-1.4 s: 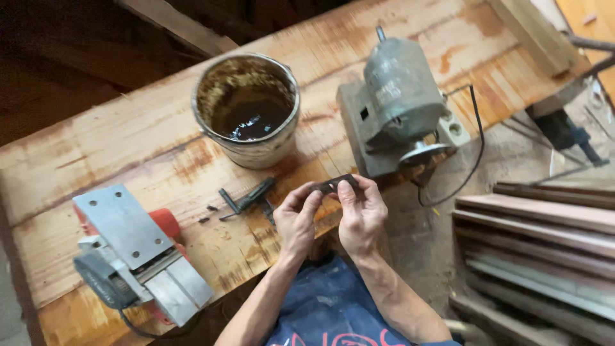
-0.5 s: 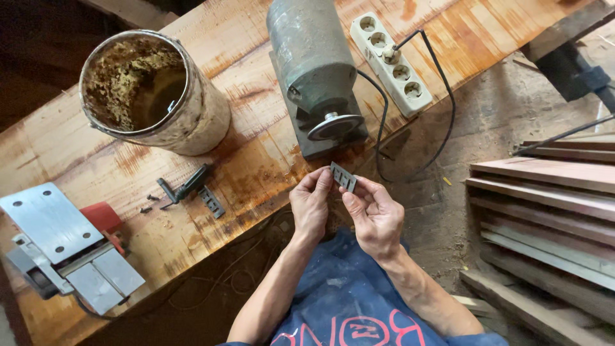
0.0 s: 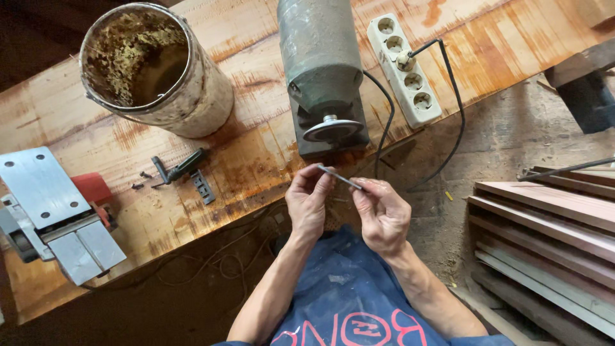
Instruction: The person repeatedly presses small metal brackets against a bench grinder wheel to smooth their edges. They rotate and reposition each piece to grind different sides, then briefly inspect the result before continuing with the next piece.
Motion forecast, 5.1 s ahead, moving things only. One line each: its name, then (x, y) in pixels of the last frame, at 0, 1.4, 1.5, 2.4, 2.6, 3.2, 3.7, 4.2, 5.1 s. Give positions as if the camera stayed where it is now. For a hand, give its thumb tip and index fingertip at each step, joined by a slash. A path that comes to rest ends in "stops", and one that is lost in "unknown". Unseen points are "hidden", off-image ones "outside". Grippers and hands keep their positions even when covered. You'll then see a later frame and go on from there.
small slotted gray metal bracket: (340, 178) (335, 142) (337, 141) (335, 142) (339, 142) (338, 142) (338, 143) (330, 143) (327, 144)
left hand: (327, 178)/(323, 168) (325, 145)/(324, 137) (326, 145)/(325, 137) (325, 145)/(322, 141) (328, 145)/(326, 141) (327, 147)/(325, 146) (324, 147)/(324, 145) (320, 147)/(323, 144) (313, 149)/(318, 143)
right hand: (358, 193)/(358, 182) (355, 133)/(354, 130) (356, 133)/(355, 131) (352, 136)/(354, 136) (357, 135)/(356, 136) (357, 138)/(356, 139) (354, 140)/(355, 140) (350, 139)/(352, 141) (344, 141)/(348, 142)

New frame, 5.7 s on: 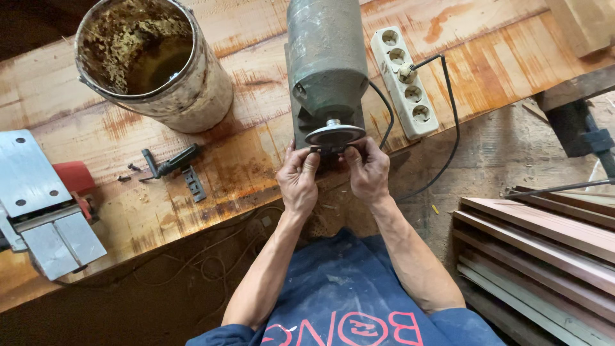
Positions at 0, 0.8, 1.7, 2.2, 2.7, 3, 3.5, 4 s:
small slotted gray metal bracket: (329, 149) (335, 150) (324, 150) (307, 176) (317, 182) (324, 181) (325, 181) (321, 194)
left hand: (317, 153)/(318, 151) (322, 153)/(322, 151) (310, 155)/(314, 150) (293, 176)/(293, 164) (307, 182)/(310, 169) (314, 181)/(316, 167) (316, 180)/(319, 167) (303, 196)/(296, 179)
right hand: (346, 148)/(347, 148) (352, 147)/(351, 148) (340, 149)/(343, 150) (323, 187)/(322, 179) (323, 203)/(325, 187) (330, 204)/(332, 188) (331, 202)/(333, 186) (347, 194)/(345, 187)

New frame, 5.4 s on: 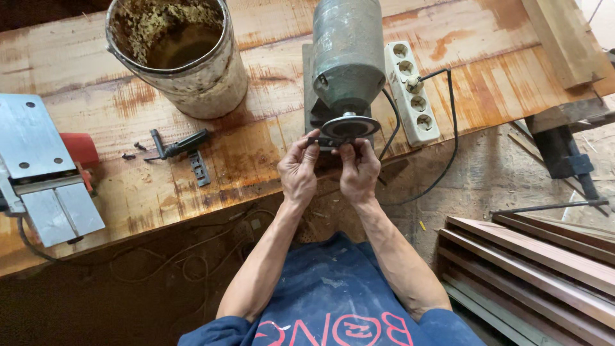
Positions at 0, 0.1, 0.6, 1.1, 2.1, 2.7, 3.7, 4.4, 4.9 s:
small slotted gray metal bracket: (330, 142) (330, 142) (321, 145) (321, 146) (332, 147) (333, 178) (345, 184) (349, 183) (343, 184)
left hand: (316, 143)/(316, 130) (318, 144)/(317, 131) (310, 145)/(313, 135) (310, 147)/(314, 138) (322, 149)/(323, 145) (323, 179)/(319, 163) (336, 184)/(337, 167) (331, 187)/(332, 184) (332, 183)/(337, 177)
right hand: (342, 141)/(343, 142) (345, 141)/(344, 144) (338, 145)/(339, 149) (339, 146)/(337, 147) (349, 146)/(347, 149) (343, 195)/(344, 183) (350, 206)/(356, 189) (371, 195)/(366, 183) (348, 204)/(354, 189)

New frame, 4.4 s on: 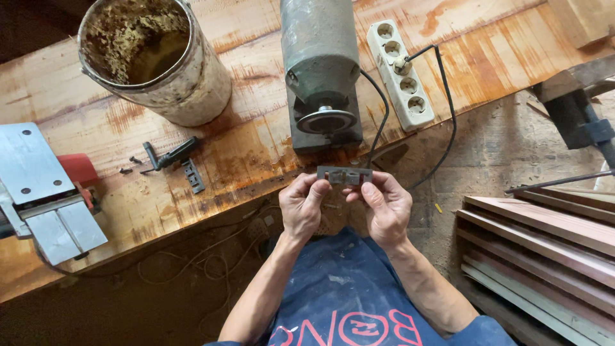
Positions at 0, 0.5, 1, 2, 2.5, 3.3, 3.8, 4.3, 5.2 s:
small slotted gray metal bracket: (344, 176) (338, 177) (338, 178) (342, 138) (341, 139) (342, 142) (284, 165) (245, 169) (177, 177)
left hand: (326, 182)/(328, 178) (327, 177)/(334, 170) (323, 177)/(328, 171) (328, 142)/(327, 135) (326, 143)/(325, 139) (328, 144)/(328, 141) (273, 174)/(274, 167) (203, 170)/(210, 166) (175, 186)/(179, 175)
right hand: (366, 186)/(361, 175) (342, 198)/(347, 182) (346, 198)/(350, 184) (361, 133)/(360, 128) (359, 137)/(358, 135) (362, 139)/(358, 137) (296, 161)/(298, 153) (186, 48)/(191, 56) (175, 192)/(180, 178)

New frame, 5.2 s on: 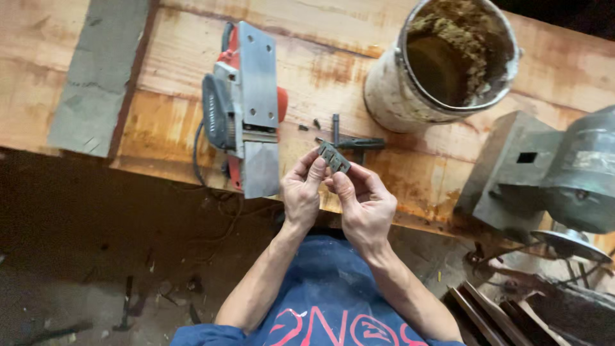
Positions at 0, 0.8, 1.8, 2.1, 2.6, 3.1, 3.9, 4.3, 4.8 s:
small slotted gray metal bracket: (333, 158) (332, 148) (311, 158) (318, 156) (383, 121) (442, 34) (425, 230) (431, 232) (457, 211)
left hand: (321, 162)/(322, 149) (321, 151)/(323, 140) (307, 168)/(304, 162) (316, 164)/(311, 157) (358, 147)/(362, 126) (337, 160)/(339, 149) (406, 217)/(407, 210) (414, 222)/(414, 211) (443, 209)/(440, 202)
right hand: (339, 178)/(342, 164) (336, 167)/(342, 154) (328, 160)/(329, 141) (333, 161)/(333, 144) (382, 119)/(387, 105) (443, 37)/(444, 36) (434, 256)/(440, 243) (443, 259)/(447, 246) (483, 225)/(484, 217)

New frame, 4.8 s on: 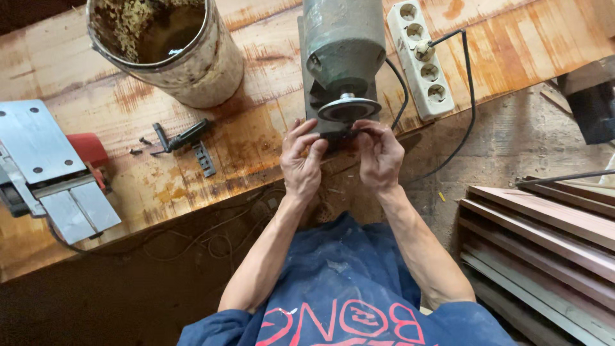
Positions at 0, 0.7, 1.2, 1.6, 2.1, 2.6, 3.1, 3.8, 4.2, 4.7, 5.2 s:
small slotted gray metal bracket: (336, 136) (349, 123) (353, 125) (351, 125) (353, 124) (352, 125) (350, 125) (344, 125) (340, 124) stops
left hand: (324, 141)/(322, 137) (335, 126)/(332, 119) (337, 129)/(334, 122) (336, 127)/(333, 123) (338, 127)/(336, 123) (339, 128)/(337, 126) (335, 130)/(333, 128) (329, 126)/(329, 126) stops
right hand: (363, 133)/(362, 125) (369, 117)/(367, 109) (373, 119)/(370, 114) (370, 121)/(368, 118) (371, 120)/(368, 116) (373, 121)/(369, 118) (370, 122)/(367, 119) (362, 122)/(361, 120) (360, 121)/(358, 120) stops

